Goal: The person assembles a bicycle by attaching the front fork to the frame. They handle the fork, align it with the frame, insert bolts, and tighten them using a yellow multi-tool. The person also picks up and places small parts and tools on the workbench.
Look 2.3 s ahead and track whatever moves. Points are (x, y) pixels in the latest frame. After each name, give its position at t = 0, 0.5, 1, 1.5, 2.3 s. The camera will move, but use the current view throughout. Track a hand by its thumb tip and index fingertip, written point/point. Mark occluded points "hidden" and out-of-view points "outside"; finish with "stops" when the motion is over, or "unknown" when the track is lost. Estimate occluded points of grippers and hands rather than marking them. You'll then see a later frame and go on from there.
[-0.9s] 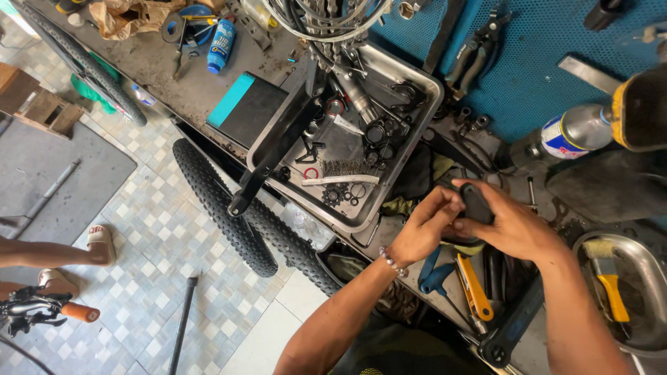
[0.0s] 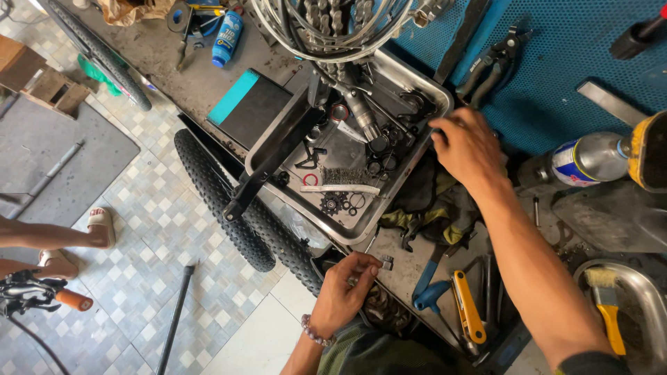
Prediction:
black metal linkage part: (414, 103) (431, 131) (471, 242) (400, 242) (458, 298)
yellow and dark grey rag: (432, 208) (432, 208) (432, 208) (470, 211) (575, 289)
left hand: (376, 269)/(377, 265) (377, 264)/(382, 258) (459, 262)/(463, 218) (405, 245)/(399, 224) (456, 293)/(442, 261)
right hand: (435, 138)/(434, 126) (445, 136)/(439, 126) (469, 242)/(464, 228) (486, 227)/(494, 211) (600, 258)/(602, 243)

